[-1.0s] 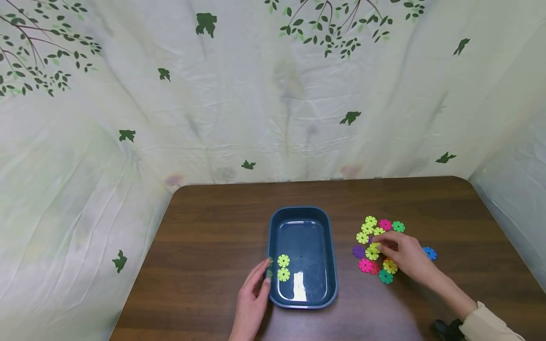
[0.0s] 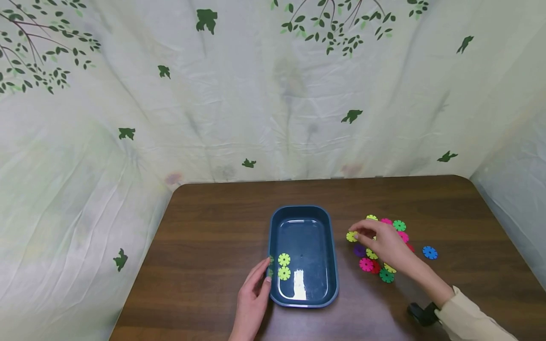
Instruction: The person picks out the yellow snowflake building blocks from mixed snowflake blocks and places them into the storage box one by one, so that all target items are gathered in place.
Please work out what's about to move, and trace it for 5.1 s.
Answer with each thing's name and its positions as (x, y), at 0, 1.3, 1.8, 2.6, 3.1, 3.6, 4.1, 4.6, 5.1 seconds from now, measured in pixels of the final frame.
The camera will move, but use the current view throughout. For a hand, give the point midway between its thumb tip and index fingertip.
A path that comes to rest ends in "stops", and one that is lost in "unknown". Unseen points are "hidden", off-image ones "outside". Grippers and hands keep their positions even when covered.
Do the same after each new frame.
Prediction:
yellow snowflake block: (352, 236) (328, 232) (319, 235) (301, 235) (294, 237) (287, 237) (286, 241) (286, 244) (286, 246)
right hand: (344, 236) (320, 231) (309, 232) (293, 231) (285, 233) (279, 233) (278, 237) stops

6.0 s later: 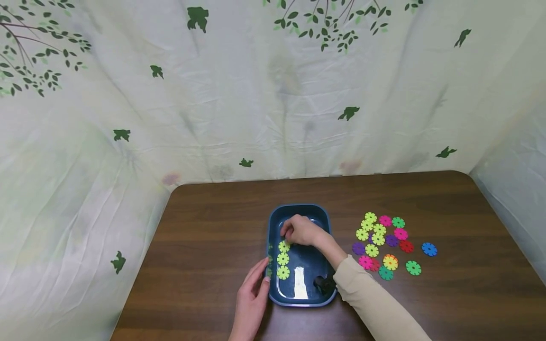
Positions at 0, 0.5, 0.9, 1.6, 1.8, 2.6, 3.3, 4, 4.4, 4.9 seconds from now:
right hand: (276, 238) (275, 231) (278, 231) (297, 232) (305, 234) (336, 242) (364, 241) stops

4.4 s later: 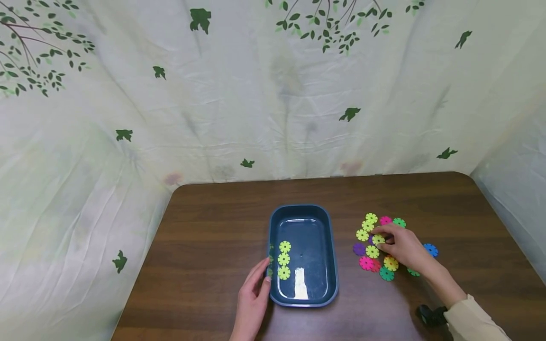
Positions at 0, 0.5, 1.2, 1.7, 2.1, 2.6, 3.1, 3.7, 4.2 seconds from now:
yellow snowflake block: (378, 240) (380, 242) (379, 244) (366, 244) (355, 240) (344, 234) (328, 233) (312, 231) (302, 231)
right hand: (366, 240) (368, 241) (369, 243) (357, 242) (348, 240) (337, 234) (319, 231) (303, 228) (293, 227)

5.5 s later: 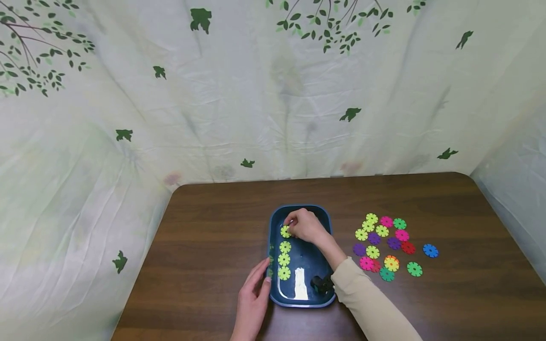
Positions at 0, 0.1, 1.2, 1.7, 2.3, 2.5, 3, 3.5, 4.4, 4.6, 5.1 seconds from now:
right hand: (279, 227) (279, 227) (279, 230) (279, 231) (276, 224) (277, 223) (286, 225) (303, 232) (350, 250) (358, 252) (377, 262)

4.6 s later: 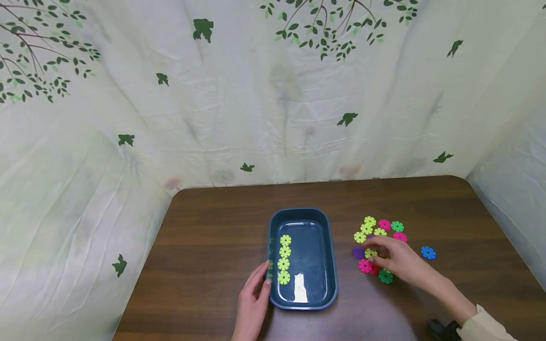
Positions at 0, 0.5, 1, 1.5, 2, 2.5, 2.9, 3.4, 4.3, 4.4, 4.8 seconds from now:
yellow snowflake block: (390, 265) (390, 265) (390, 263) (390, 265) (388, 264) (374, 258) (361, 253) (347, 246) (321, 236) (319, 236) (315, 237)
right hand: (357, 254) (375, 264) (379, 265) (378, 265) (378, 264) (365, 258) (353, 254) (341, 247) (313, 235) (311, 234) (307, 236)

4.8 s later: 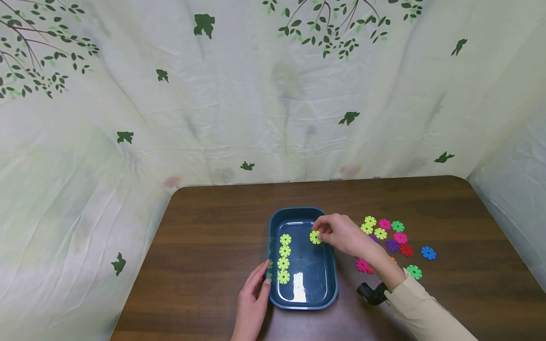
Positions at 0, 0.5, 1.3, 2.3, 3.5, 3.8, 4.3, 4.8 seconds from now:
yellow snowflake block: (316, 237) (306, 234) (292, 227) (288, 227) stops
right hand: (307, 235) (297, 231) (285, 223) (282, 223) (281, 221) (281, 219) (283, 220) (294, 227)

